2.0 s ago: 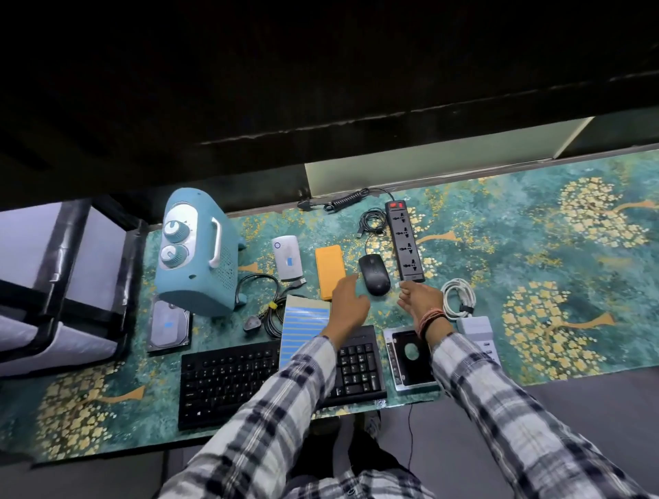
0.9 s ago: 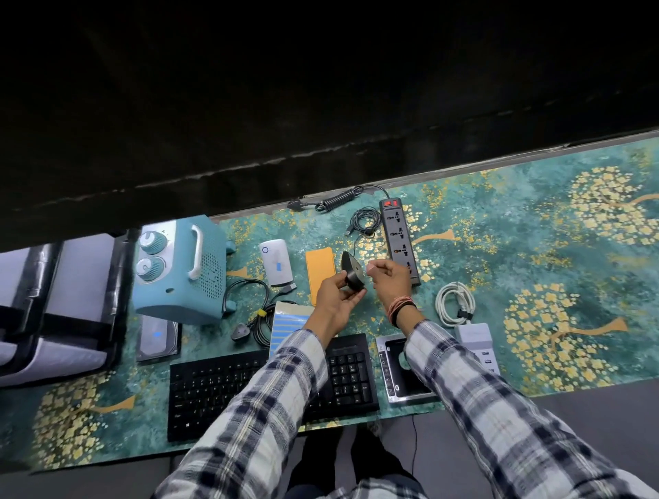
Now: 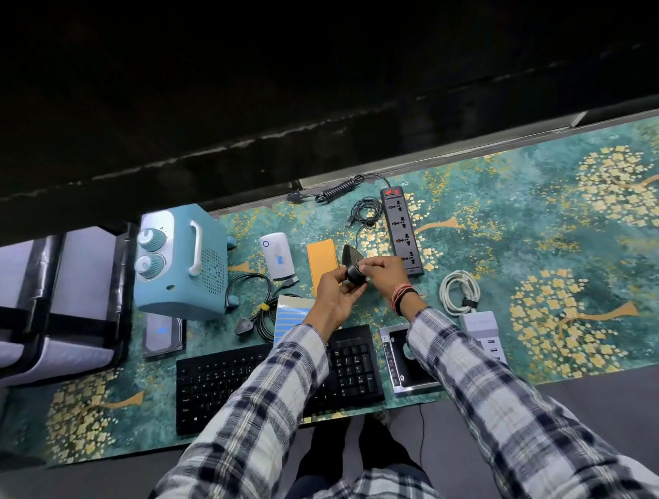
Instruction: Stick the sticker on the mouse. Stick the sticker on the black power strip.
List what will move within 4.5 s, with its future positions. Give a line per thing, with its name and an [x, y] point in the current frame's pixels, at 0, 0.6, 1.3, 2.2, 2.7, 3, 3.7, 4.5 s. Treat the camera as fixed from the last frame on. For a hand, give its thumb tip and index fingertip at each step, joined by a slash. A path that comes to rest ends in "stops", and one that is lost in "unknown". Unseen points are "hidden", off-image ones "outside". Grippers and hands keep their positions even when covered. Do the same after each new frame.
black wired mouse: [352, 264] [362, 267] stops
blue sticker sheet: [291, 319] [291, 319] [291, 319] [295, 342] [293, 345] [298, 340] [292, 336] [292, 336]
left hand: [350, 273]/[354, 274] [357, 294]/[357, 274] [339, 296]/[329, 280] [288, 317]/[285, 313] [290, 313]/[292, 308] [293, 311]/[296, 307] [372, 288]/[376, 273] [396, 258]/[404, 265]
right hand: [363, 268]/[358, 266] [370, 274]/[373, 271] [379, 286]/[381, 294] [305, 302]/[303, 300] [293, 303]/[294, 303] [305, 295]/[306, 303] [425, 269]/[432, 272] [414, 248]/[412, 249]

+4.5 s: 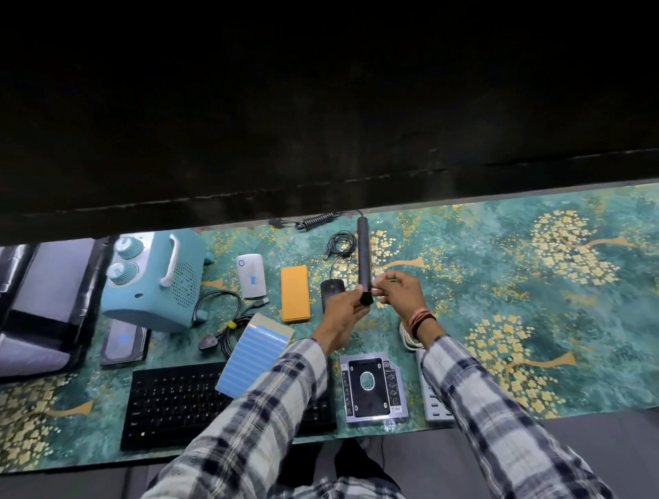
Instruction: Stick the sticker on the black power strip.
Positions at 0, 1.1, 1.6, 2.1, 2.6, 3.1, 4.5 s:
black power strip: [364, 259] [367, 259] [367, 259] [370, 261] [371, 271] stops
blue sticker sheet: [253, 356] [253, 356] [253, 356] [253, 356] [253, 356] [253, 356] [272, 361]
left hand: [361, 289]/[369, 297] [363, 287]/[371, 292] [364, 288]/[373, 292] [373, 307]/[376, 297] [346, 322]/[344, 323] [368, 330]/[377, 306] [252, 347]/[254, 352]
right hand: [379, 282]/[377, 282] [378, 280]/[375, 282] [377, 280]/[375, 283] [374, 284]/[378, 286] [385, 301]/[376, 301] [387, 301]/[378, 297] [339, 325]/[334, 328]

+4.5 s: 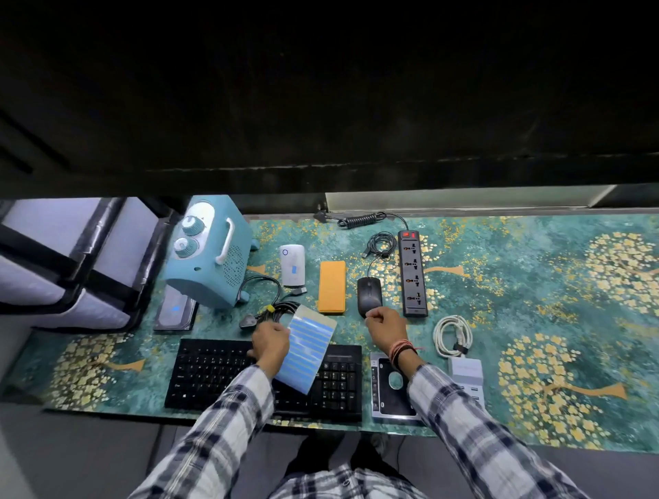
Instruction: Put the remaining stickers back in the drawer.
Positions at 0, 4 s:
white plastic drawer: [91, 314] [25, 318]
left hand: [287, 331]/[289, 336] [16, 326]/[45, 326]
right hand: [372, 321]/[366, 324] [40, 349]/[56, 318]

